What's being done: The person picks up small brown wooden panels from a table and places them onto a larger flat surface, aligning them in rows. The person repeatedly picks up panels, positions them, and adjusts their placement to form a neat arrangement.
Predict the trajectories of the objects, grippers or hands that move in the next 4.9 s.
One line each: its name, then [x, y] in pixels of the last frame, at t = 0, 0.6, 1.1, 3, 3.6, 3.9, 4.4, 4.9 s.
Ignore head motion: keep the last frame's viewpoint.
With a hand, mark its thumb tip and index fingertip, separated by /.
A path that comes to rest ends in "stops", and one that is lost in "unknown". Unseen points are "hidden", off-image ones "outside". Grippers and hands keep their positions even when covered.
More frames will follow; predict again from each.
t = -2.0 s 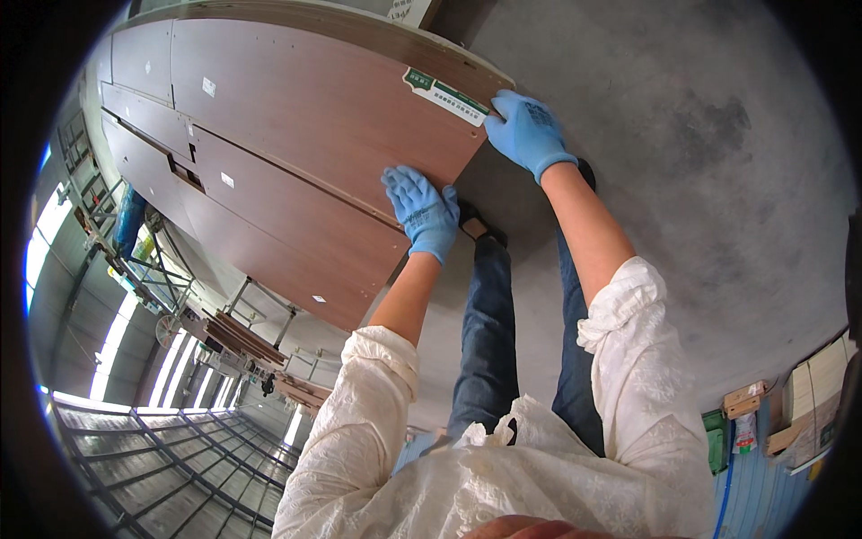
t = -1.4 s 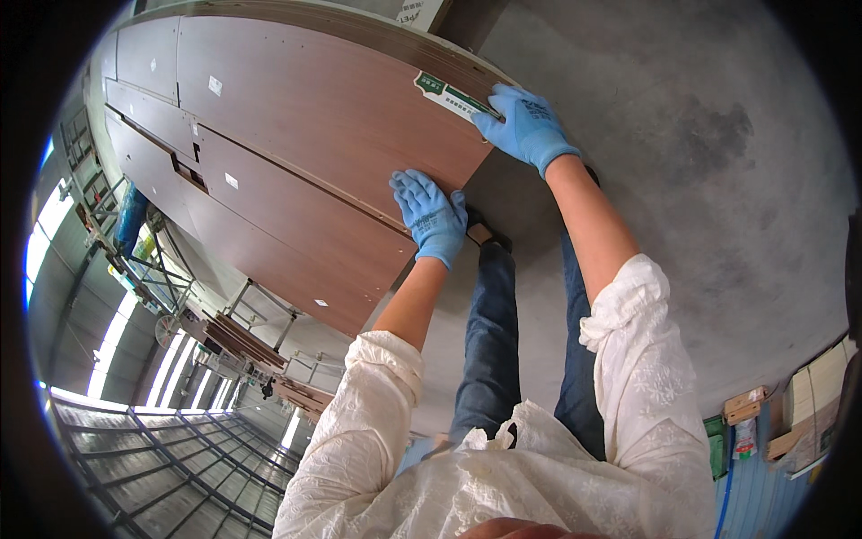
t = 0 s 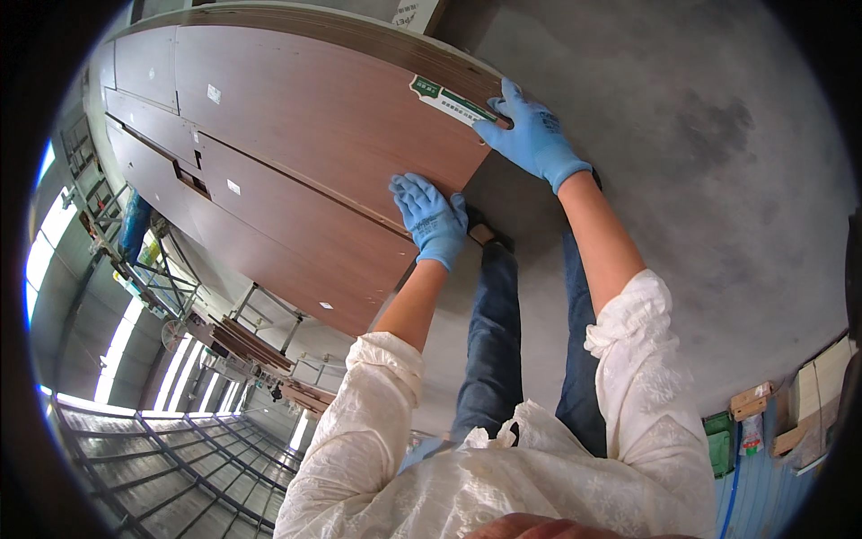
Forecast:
left hand: [457, 195]/[409, 173] [457, 195]/[409, 174] [439, 192]/[404, 170] [460, 190]/[411, 167] [453, 203]/[407, 173] [459, 336]/[433, 308] [499, 414]/[496, 387] [458, 412]/[455, 400]
right hand: [478, 127]/[508, 80] [528, 131]/[541, 120] [469, 152]/[471, 164] [530, 91]/[526, 91] [507, 156]/[521, 165] [541, 318]/[555, 323] [573, 352]/[580, 353] [482, 354]/[498, 341]

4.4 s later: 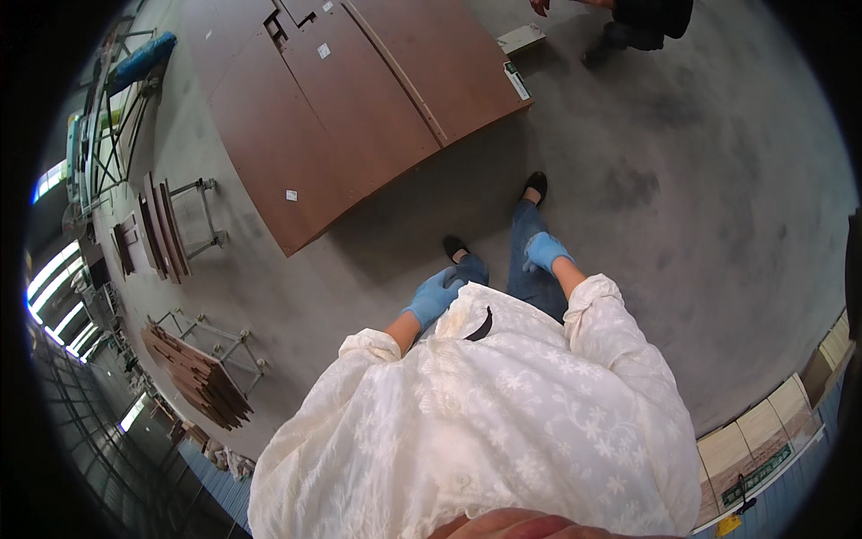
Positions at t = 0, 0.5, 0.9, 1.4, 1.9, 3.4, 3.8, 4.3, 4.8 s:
left hand: [458, 283]/[453, 271] [380, 328]/[376, 323] [426, 362]/[424, 358] [441, 356]/[437, 355] [392, 358]/[399, 356] [264, 363]/[266, 367] [204, 306]/[207, 305] [199, 283]/[202, 284] [163, 218]/[162, 222]
right hand: [524, 252]/[527, 260] [483, 195]/[494, 194] [494, 160]/[487, 170] [485, 202]/[484, 199] [456, 263]/[461, 257] [293, 329]/[306, 326] [286, 311]/[297, 309] [215, 230]/[222, 233] [205, 220]/[214, 224]

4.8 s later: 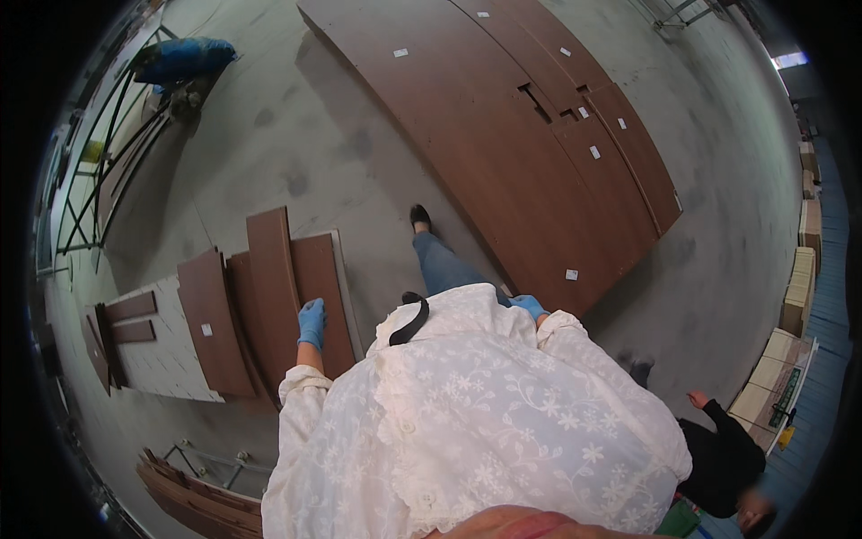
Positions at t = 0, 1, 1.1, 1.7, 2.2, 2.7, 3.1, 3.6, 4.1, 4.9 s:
left hand: [320, 299]/[320, 306] [273, 202]/[276, 211] [259, 191]/[262, 201] [207, 165]/[213, 169] [176, 175]/[182, 178] [124, 183]/[129, 186] [121, 208]/[127, 205] [81, 222]/[84, 224] [68, 194]/[70, 194] [62, 169]/[65, 169]
right hand: [502, 298]/[504, 304] [427, 141]/[431, 150] [408, 127]/[410, 135] [301, 51]/[308, 54] [191, 67]/[195, 69] [144, 99]/[148, 98] [104, 143]/[107, 143] [85, 150]/[88, 149] [64, 163]/[63, 154] [65, 159]/[63, 149]

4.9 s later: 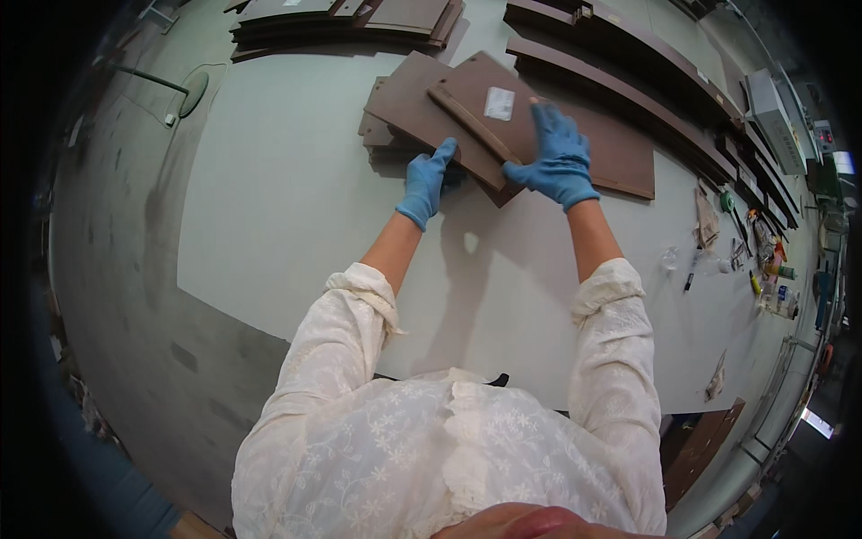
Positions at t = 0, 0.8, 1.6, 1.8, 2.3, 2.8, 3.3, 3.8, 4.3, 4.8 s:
small brown panel with drilled holes: [423, 108] [363, 171] [352, 214] [358, 218] [377, 208] [392, 217] [472, 255] [559, 347] [617, 445] [657, 476]
small grooved brown panel with label: hidden [506, 170] [506, 170] [510, 171] [523, 155] [589, 180] [626, 274] [658, 436] [646, 510] [668, 513]
small grooved brown panel with label: [496, 110] [582, 142] [582, 142] [582, 142] [582, 142] [582, 142] [582, 142] [582, 142] [582, 142] hidden
left hand: [453, 140]/[452, 153] [339, 199]/[345, 184] [334, 243]/[336, 239] [339, 245]/[341, 241] [357, 234]/[358, 233] [368, 244]/[369, 239] [437, 268]/[440, 257] [559, 347]/[563, 336] [624, 439]/[622, 439] [662, 469]/[656, 470]
right hand: [516, 166]/[537, 101] [488, 158]/[518, 115] [523, 153]/[552, 150] [533, 162]/[530, 165] [547, 147]/[534, 158] [635, 195]/[621, 206] [657, 316]/[653, 303] [631, 413]/[627, 403] [604, 495]/[624, 494] [640, 499]/[652, 502]

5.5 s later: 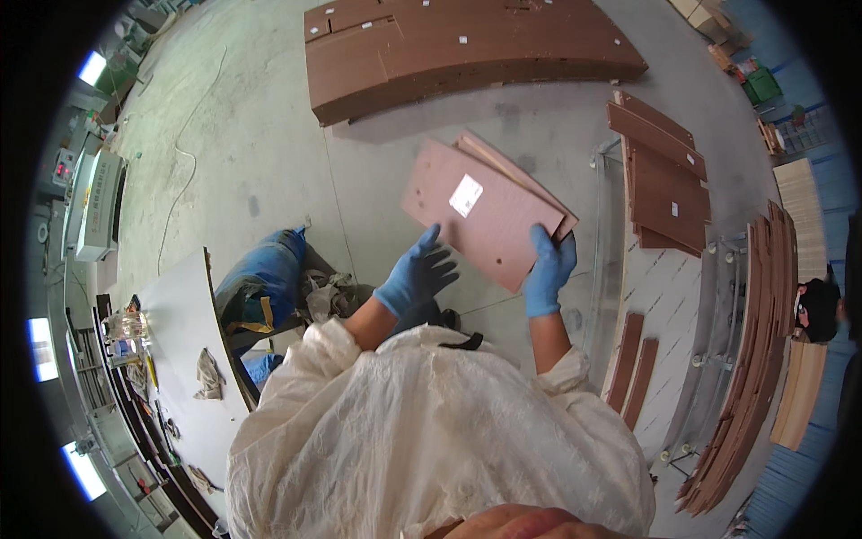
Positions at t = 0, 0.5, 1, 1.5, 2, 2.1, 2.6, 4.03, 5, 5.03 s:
small brown panel with drilled holes: [482, 216] [509, 81] [548, 27] outside [535, 3] [536, 8] [533, 19] [530, 10] outside [520, 0]
small grooved brown panel with label: [519, 178] [541, 79] [569, 40] [573, 34] [561, 29] [560, 29] [551, 51] [551, 34] stops
left hand: [430, 228]/[444, 233] [494, 77]/[503, 85] [536, 16]/[538, 25] outside/[528, 3] [532, 2]/[528, 8] [531, 6]/[528, 13] [532, 19]/[529, 26] [505, 23]/[491, 17] stops
right hand: [534, 226]/[546, 215] [580, 106]/[567, 108] [590, 52]/[586, 59] [594, 36]/[592, 42] [578, 31]/[576, 35] [576, 31]/[573, 34] [567, 53]/[566, 56] [540, 11]/[543, 16] [521, 6]/outside [522, 7]/[522, 0]

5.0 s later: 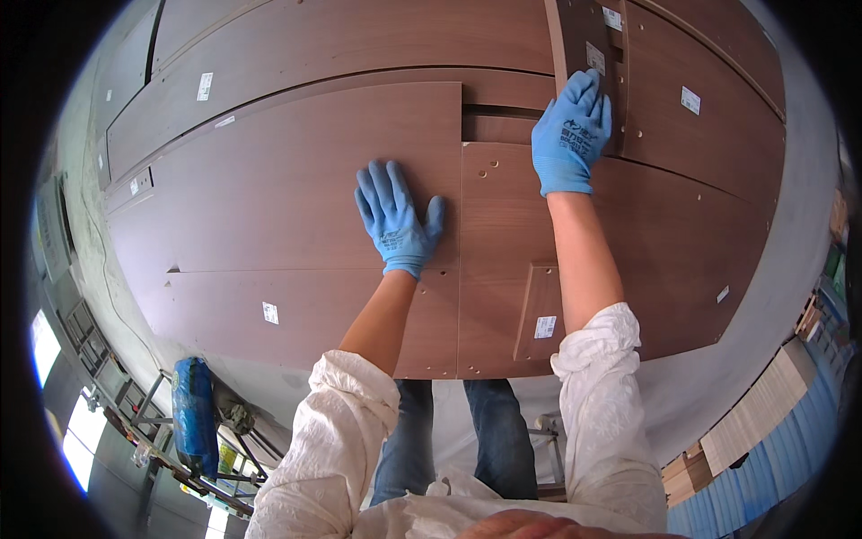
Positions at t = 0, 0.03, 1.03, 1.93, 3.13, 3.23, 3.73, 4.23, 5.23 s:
small brown panel with drilled holes: [582, 61] [582, 61] [563, 67] [516, 57] [518, 72] stops
small grooved brown panel with label: [541, 313] [541, 313] [541, 313] [541, 313] [541, 313] [556, 295] [551, 300] [553, 298] [504, 378]
right hand: [558, 104]/[588, 75] [559, 106]/[586, 75] [514, 86]/[550, 63] [471, 91]/[496, 70] [515, 311]/[585, 298] [510, 321]/[577, 307] [512, 321]/[577, 304] [517, 323]/[579, 303] [482, 400]/[554, 352]

